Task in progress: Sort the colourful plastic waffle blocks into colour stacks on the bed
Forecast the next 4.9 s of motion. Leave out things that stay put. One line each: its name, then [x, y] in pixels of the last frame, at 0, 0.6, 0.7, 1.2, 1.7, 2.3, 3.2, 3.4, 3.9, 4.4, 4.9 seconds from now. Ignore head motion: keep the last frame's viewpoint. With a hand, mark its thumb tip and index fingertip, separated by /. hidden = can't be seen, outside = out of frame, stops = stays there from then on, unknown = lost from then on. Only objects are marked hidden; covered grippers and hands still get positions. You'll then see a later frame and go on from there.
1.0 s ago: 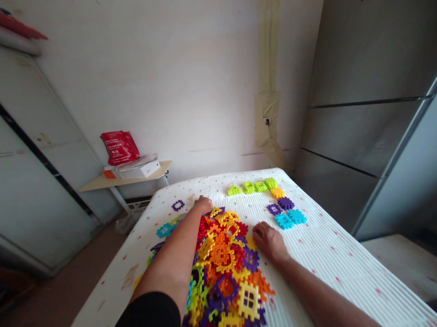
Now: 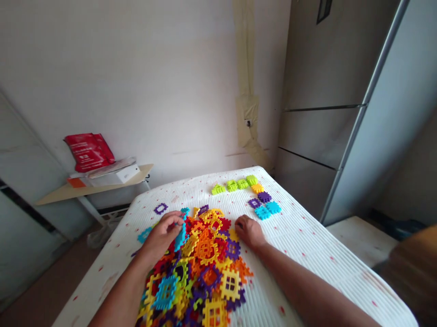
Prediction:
solid light blue waffle block: [180, 237] [175, 249] [171, 249] [185, 241] [197, 245] [256, 196] [273, 206] stops
light blue window waffle block: [184, 215] [188, 232] [188, 232] [188, 232] [188, 232] [188, 232] [188, 232] [188, 232] [188, 232] [188, 232] [188, 239]
left hand: [182, 224]/[182, 225] [176, 237]/[176, 234] [171, 239]/[170, 233] [176, 246]/[175, 243] [185, 250]/[192, 249] [183, 247]/[184, 239] [182, 247]/[185, 243] [181, 247]/[184, 243] [180, 245]/[188, 235] [182, 249]/[189, 242] [185, 250]/[186, 249]
right hand: [238, 225]/[236, 228] [239, 226]/[236, 228] [239, 226]/[236, 228] [228, 225]/[228, 228] [203, 255]/[204, 237] [255, 205]/[259, 197] [272, 207]/[277, 203] [271, 208]/[278, 203] [271, 207]/[279, 203] [276, 200]/[280, 197] [274, 201]/[277, 197]

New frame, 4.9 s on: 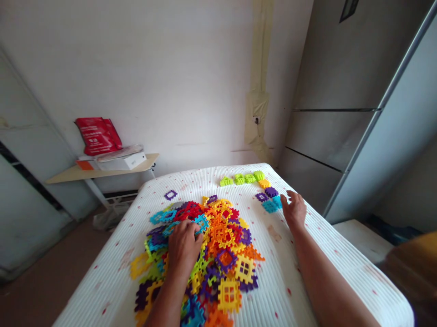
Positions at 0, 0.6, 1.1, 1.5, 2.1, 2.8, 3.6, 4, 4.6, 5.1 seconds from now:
light blue window waffle block: [201, 223] [198, 219] [200, 220] [205, 223] [212, 226] [270, 204] stops
left hand: [198, 233]/[198, 232] [197, 228]/[197, 230] [193, 222]/[193, 222] [195, 222]/[195, 224] [203, 224]/[203, 226] [200, 223]/[199, 223] stops
right hand: [283, 195]/[285, 192] [282, 195]/[284, 192] [269, 197]/[270, 193] [223, 233]/[223, 214] [216, 239]/[216, 220] [273, 207]/[275, 206] [272, 209]/[272, 208] [271, 210]/[272, 209] [266, 205]/[264, 203] [255, 210]/[253, 211]

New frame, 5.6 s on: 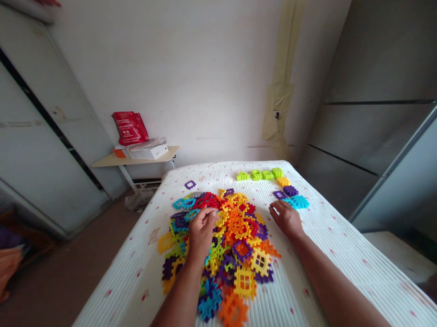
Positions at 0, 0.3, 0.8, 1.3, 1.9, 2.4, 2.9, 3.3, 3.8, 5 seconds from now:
solid purple waffle block: hidden hidden hidden hidden hidden hidden hidden [205, 187] [213, 203] [221, 210]
left hand: [215, 212]/[216, 212] [183, 206]/[183, 205] [166, 207]/[166, 206] [175, 216]/[175, 212] [179, 220]/[179, 214] [192, 193]/[197, 191] [210, 196]/[209, 194] [201, 193]/[207, 186] [220, 210]/[211, 198] [218, 205]/[213, 205]
right hand: [271, 207]/[270, 210] [271, 207]/[270, 211] [271, 208]/[270, 211] [271, 209]/[270, 211] [271, 209]/[270, 211] [270, 209]/[269, 212] [269, 208]/[267, 212] [268, 207]/[267, 211] [267, 208]/[266, 213] [222, 221]/[223, 206]

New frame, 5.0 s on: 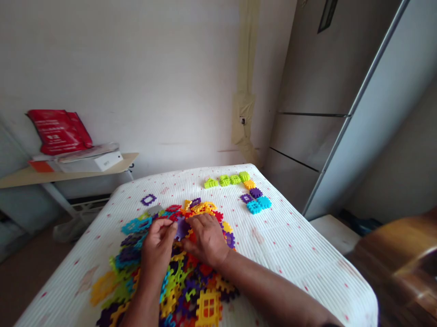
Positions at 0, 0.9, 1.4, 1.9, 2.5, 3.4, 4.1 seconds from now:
solid purple waffle block: [182, 228] [256, 190] stops
left hand: [177, 223]/[171, 224] [173, 222]/[170, 218] [173, 221]/[170, 218] [166, 222]/[167, 219] [181, 207]/[185, 207] [194, 203]/[195, 206] [192, 195]/[190, 199]
right hand: [182, 241]/[184, 223] [257, 192]/[260, 190] [256, 193]/[259, 192] [250, 186]/[251, 185] [223, 208]/[221, 211] stops

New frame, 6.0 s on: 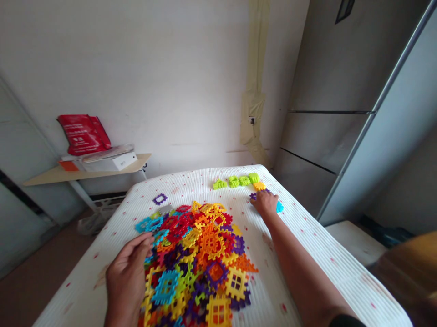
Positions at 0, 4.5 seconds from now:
left hand: [148, 240]/[148, 234] [175, 249]/[182, 244]

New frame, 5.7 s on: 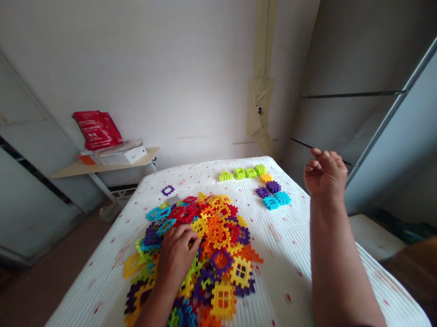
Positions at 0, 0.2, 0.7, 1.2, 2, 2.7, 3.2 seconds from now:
yellow window waffle block: [200, 226] [200, 226] [200, 226] [195, 223] [185, 223] [249, 184] [251, 184]
left hand: [198, 238]/[197, 240] [198, 238]/[196, 236] [198, 240]/[196, 240] [194, 235]/[195, 236] [181, 232]/[184, 220] [179, 234]/[181, 227] [178, 234]/[181, 226]
right hand: [323, 152]/[328, 157] [329, 149]/[321, 163] [294, 160]/[304, 146] [296, 155]/[289, 158] [191, 236]/[190, 218] [249, 183]/[252, 182] [253, 185]/[255, 183]

